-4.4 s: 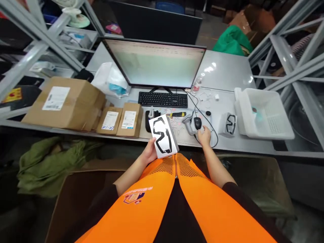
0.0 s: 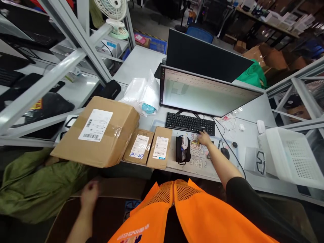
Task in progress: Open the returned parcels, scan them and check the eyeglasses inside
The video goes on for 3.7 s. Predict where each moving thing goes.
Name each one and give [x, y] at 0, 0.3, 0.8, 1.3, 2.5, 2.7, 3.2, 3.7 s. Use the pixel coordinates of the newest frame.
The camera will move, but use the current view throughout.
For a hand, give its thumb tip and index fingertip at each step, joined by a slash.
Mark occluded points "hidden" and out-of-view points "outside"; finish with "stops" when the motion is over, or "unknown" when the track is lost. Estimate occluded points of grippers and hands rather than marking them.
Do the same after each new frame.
black zippered glasses case: [183, 149] [183, 149] [186, 153] [192, 166] [245, 182] stops
white translucent glasses pouch: [184, 144] [184, 144] [189, 146] [189, 158] [197, 158] [199, 154] [195, 165] [196, 174]
cardboard sheet of barcode labels: hidden hidden hidden hidden outside outside [302, 164] hidden
left hand: [99, 181]/[98, 183] [158, 191]/[155, 194] [186, 158]/[181, 148] [188, 164]/[188, 155] [193, 149]/[195, 147] [196, 138]/[201, 141] [193, 149]/[195, 153] [193, 159]/[194, 164]
right hand: [197, 137]/[197, 132] [190, 143]/[189, 137] [191, 160]/[187, 150] [189, 160]/[189, 158] [264, 182]/[245, 164] outside/[267, 200] [283, 186]/[269, 181] unknown

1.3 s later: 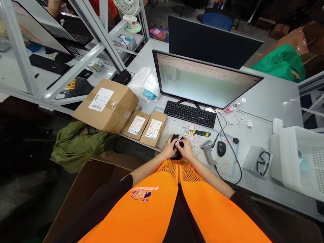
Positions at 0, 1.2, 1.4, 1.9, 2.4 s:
black zippered glasses case: [176, 147] [183, 143] stops
white translucent glasses pouch: [178, 142] [178, 139] [179, 135] [175, 145] [174, 153]
cardboard sheet of barcode labels: hidden outside outside [298, 162] hidden
left hand: [176, 148]/[178, 140] [174, 129]/[178, 129] [176, 118]/[183, 123] [174, 129]/[178, 135] [173, 138]/[176, 144]
right hand: [177, 143]/[178, 142] [236, 169]/[227, 153] outside/[242, 190] [271, 185]/[257, 177] unknown

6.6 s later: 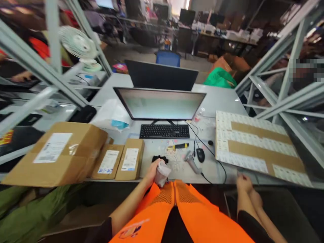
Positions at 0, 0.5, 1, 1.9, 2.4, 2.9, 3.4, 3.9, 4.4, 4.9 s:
grey handheld barcode scanner: [191, 161] [191, 161] [191, 161] [191, 161] [191, 161] [193, 159] [192, 157] [204, 151] [227, 144] [184, 160]
white translucent glasses pouch: [162, 173] [195, 172] [203, 174] [219, 177] [210, 164] [182, 165] [198, 161] [188, 164] [195, 164] [172, 180]
mirrored sunglasses with clear frame: hidden hidden [261, 201] [264, 159] [191, 158] [166, 146] [182, 138] [167, 137] [169, 140] [137, 160]
left hand: [163, 160]/[164, 165] [193, 159]/[194, 164] unknown

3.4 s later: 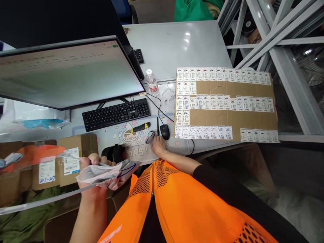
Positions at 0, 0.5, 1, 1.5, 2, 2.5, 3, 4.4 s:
grey handheld barcode scanner: [151, 138] [144, 139] [164, 130] [125, 154] [116, 164] [116, 164] [116, 164] [127, 154]
white translucent glasses pouch: [104, 174] [111, 168] [109, 173] [73, 205] [42, 216] [38, 218] [38, 219] [57, 206]
mirrored sunglasses with clear frame: [35, 161] [42, 152] [48, 155] outside outside outside outside outside
left hand: [85, 158]/[95, 167] [89, 152]/[100, 161] [87, 155]/[103, 160] [40, 192]/[67, 193] [6, 204]/[42, 200] [5, 204]/[38, 203] [5, 205]/[38, 203] [33, 190]/[51, 192]
right hand: [152, 145]/[154, 136] [145, 149]/[147, 141] [168, 131]/[173, 128] [139, 150]/[143, 139] [158, 136]/[162, 127] [160, 138]/[162, 129] [160, 138]/[162, 130] [142, 153]/[145, 142]

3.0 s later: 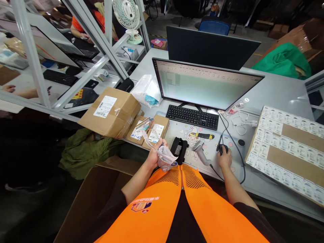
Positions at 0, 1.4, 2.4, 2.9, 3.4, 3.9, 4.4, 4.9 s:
grey handheld barcode scanner: [200, 153] [205, 149] outside outside outside [224, 152] [201, 153] [201, 153]
white translucent glasses pouch: [166, 157] [169, 157] [214, 163] [225, 162] [222, 162] [213, 163] [186, 162] [173, 159]
mirrored sunglasses with clear frame: [143, 126] [149, 126] [198, 129] [209, 126] [203, 127] [195, 127] [170, 126] [160, 124]
left hand: [162, 138]/[164, 147] [168, 138]/[166, 145] [214, 143]/[208, 151] [224, 141]/[218, 150] [220, 142]/[216, 151] [209, 143]/[206, 153] [183, 141]/[183, 151] [171, 139]/[171, 149]
right hand: [220, 152]/[223, 146] [199, 156]/[205, 148] [305, 156]/[297, 158] [293, 148]/[290, 153] [289, 147]/[288, 155] [209, 159]/[211, 149] [214, 151]/[220, 145] [219, 151]/[226, 146]

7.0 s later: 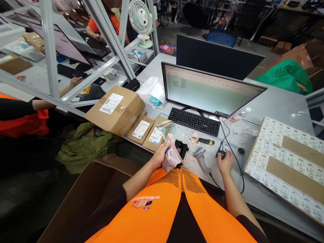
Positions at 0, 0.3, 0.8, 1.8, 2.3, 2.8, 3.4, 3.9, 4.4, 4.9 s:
white translucent glasses pouch: [172, 157] [179, 157] [179, 160] [181, 164] [181, 165] [180, 163] [183, 153] [187, 153] [195, 152] [195, 153]
mirrored sunglasses with clear frame: [167, 128] [193, 135] [191, 135] [188, 153] [190, 147] [209, 151] [203, 144] [203, 145] [202, 148] [199, 150]
left hand: [171, 140]/[171, 149] [180, 142]/[179, 150] [180, 145]/[182, 153] [183, 145]/[183, 146] [182, 147]/[181, 156] [182, 147]/[187, 148] [183, 149]/[183, 145] [186, 150]/[187, 146] [187, 147]/[186, 149] [189, 147]/[187, 148]
right hand: [219, 152]/[224, 148] [197, 150]/[193, 147] [202, 150]/[201, 151] [194, 149]/[194, 153] [194, 152]/[196, 151] [217, 147]/[217, 146] [215, 150]/[213, 153] [213, 150]/[212, 154] [212, 152]/[212, 157] [205, 156]/[205, 160]

